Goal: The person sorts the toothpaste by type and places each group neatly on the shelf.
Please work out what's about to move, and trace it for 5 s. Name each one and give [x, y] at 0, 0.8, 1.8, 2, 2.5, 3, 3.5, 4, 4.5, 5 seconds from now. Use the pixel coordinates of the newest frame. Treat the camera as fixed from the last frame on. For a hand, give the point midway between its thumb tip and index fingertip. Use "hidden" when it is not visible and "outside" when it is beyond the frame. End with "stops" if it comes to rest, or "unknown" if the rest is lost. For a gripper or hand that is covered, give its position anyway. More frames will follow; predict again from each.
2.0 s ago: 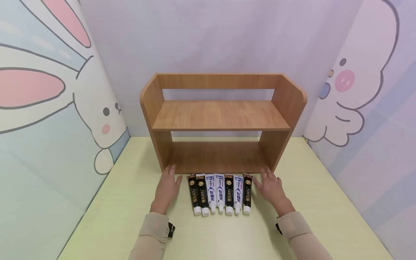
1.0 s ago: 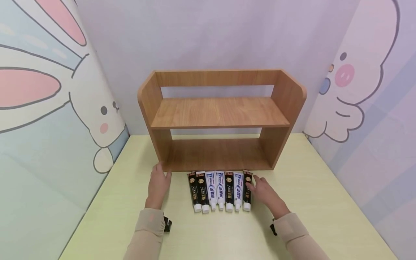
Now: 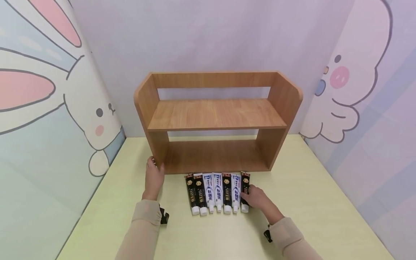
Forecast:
black toothpaste tube: [244, 191] [244, 191] [248, 191] [249, 187] [251, 177] [251, 169] [251, 165] [250, 162] [249, 160] [250, 157]
right hand: [248, 194] [246, 196] [251, 196] [253, 192] [254, 182] [253, 175] [253, 170] [253, 166] stops

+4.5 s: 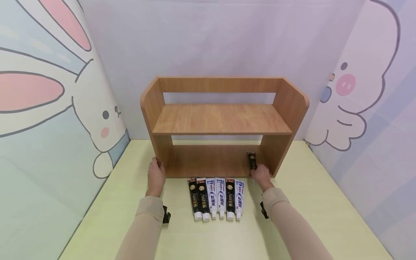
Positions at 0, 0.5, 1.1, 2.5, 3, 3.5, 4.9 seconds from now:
right hand: [256, 171] [257, 169] [258, 167] [249, 180] [247, 188] [243, 196] [241, 205]

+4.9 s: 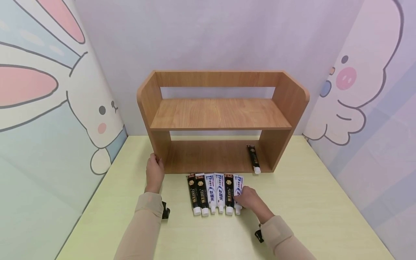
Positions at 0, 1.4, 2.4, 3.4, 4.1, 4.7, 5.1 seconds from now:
white and blue toothpaste tube: [238, 193] [242, 192] [246, 182] [252, 171] [255, 163] [258, 156] [260, 150]
right hand: [240, 201] [244, 196] [247, 186] [253, 175] [257, 166] [261, 159] [263, 152]

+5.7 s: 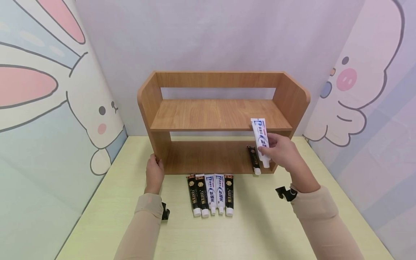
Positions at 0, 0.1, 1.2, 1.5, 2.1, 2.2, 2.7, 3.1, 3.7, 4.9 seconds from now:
white and blue toothpaste tube: [261, 142] [262, 139] [260, 124] [260, 121] [258, 118] stops
right hand: [264, 142] [264, 140] [262, 124] [261, 121] [261, 118] [261, 117] [260, 117] [261, 116] [264, 113] [272, 116]

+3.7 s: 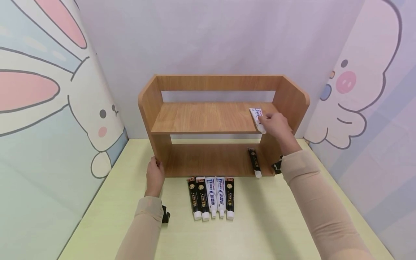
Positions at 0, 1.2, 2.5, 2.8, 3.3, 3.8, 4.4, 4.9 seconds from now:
right hand: [264, 116] [272, 118] [267, 141] [263, 146] [257, 154] [251, 162] [244, 172] [239, 180]

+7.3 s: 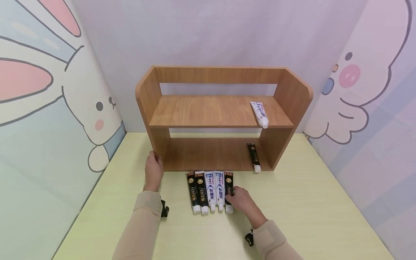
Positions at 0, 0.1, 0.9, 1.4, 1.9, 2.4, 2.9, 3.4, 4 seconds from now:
black toothpaste tube: [229, 192] [229, 192] [229, 192] [230, 192] [231, 192] [232, 192] [233, 187] [234, 181] [235, 177]
right hand: [231, 195] [230, 196] [230, 197] [231, 196] [233, 196] [234, 197] [236, 191] [236, 185] [237, 181]

